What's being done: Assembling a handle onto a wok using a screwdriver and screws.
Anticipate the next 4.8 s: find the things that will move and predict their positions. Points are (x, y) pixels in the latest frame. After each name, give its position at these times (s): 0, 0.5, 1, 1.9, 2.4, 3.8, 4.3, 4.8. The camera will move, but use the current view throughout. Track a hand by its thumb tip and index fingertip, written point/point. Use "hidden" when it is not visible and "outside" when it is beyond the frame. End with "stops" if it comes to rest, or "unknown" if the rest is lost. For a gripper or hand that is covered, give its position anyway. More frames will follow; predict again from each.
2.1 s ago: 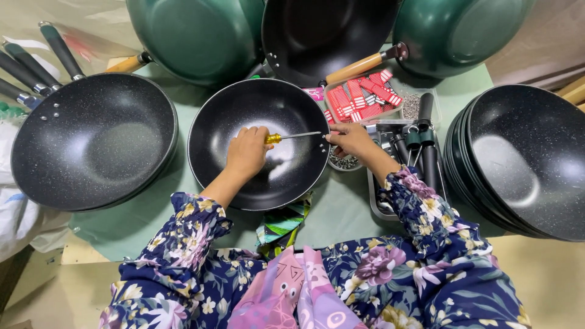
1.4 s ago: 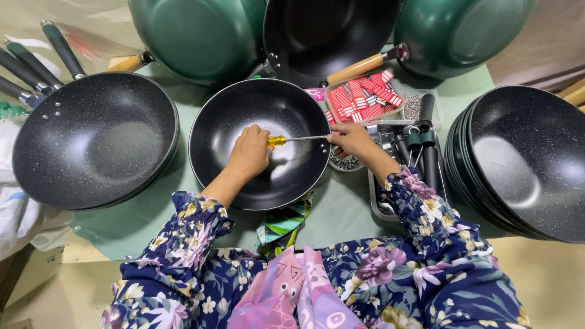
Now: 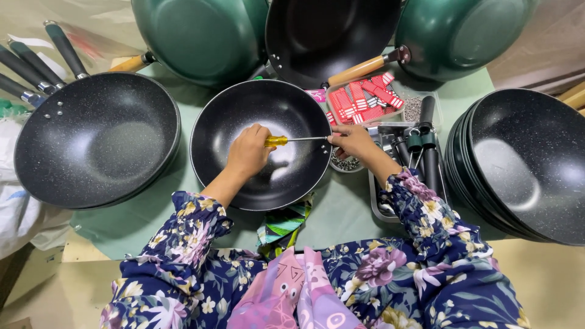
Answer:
yellow-handled screwdriver: (284, 141) (285, 142) (284, 143) (284, 144) (284, 145) (286, 144) (288, 147) (333, 204)
left hand: (274, 150)/(267, 138) (275, 153)/(270, 139) (276, 153)/(270, 140) (276, 154)/(267, 143) (276, 154)/(269, 147) (278, 155)/(273, 142) (285, 155)/(284, 151) (329, 208)/(328, 207)
right hand: (330, 138)/(330, 128) (329, 138)/(329, 129) (330, 139)/(329, 128) (331, 138)/(330, 128) (330, 138)/(330, 128) (330, 138)/(330, 129) (341, 128)/(341, 124) (346, 169)/(345, 168)

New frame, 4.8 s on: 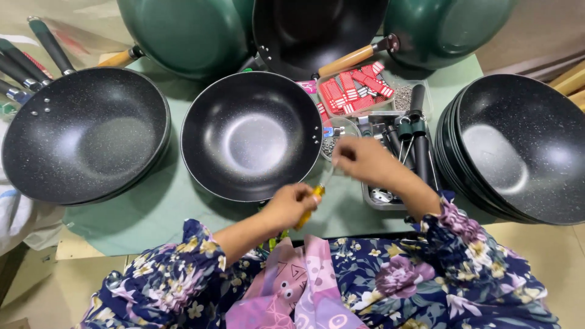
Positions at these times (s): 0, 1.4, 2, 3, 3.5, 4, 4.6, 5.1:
yellow-handled screwdriver: (317, 193) (365, 189) stops
black wok handle: (423, 158) (423, 158) hidden hidden hidden hidden (403, 150) (369, 119)
left hand: (319, 200)/(318, 199) (349, 191)/(344, 182) (379, 142)/(384, 144) (390, 131)/(403, 140) (389, 139)/(406, 150) (386, 141)/(405, 152) (396, 144)/(409, 157) (361, 140)/(351, 131)
right hand: (334, 160)/(333, 159) (363, 158)/(354, 157) (405, 120)/(399, 118) (414, 132)/(413, 127) (410, 130)/(412, 126) (402, 144)/(408, 128) (402, 132)/(403, 122) (391, 97)/(383, 88)

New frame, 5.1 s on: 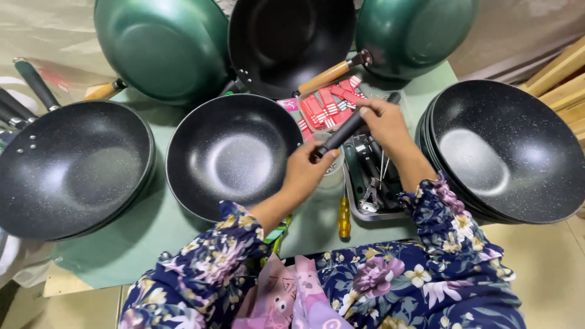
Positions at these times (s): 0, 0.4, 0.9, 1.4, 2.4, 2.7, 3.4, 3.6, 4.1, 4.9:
black wok handle: (342, 133) (298, 141) (296, 140) (280, 133) (278, 123) (281, 127) (338, 126) (355, 133) (354, 136) (349, 142)
left hand: (336, 154)/(327, 146) (311, 146)/(296, 128) (305, 149)/(291, 130) (283, 148)/(279, 134) (271, 140)/(268, 123) (274, 132)/(264, 117) (294, 147)/(289, 129) (310, 156)/(308, 138) (321, 158)/(320, 143) (320, 156)/(317, 145)
right hand: (362, 110)/(354, 102) (301, 128)/(294, 131) (307, 121)/(301, 119) (273, 143)/(279, 104) (286, 125)/(292, 97) (306, 137)/(300, 118) (348, 131)/(342, 121) (365, 142)/(358, 132) (363, 144)/(354, 132) (354, 135)/(347, 132)

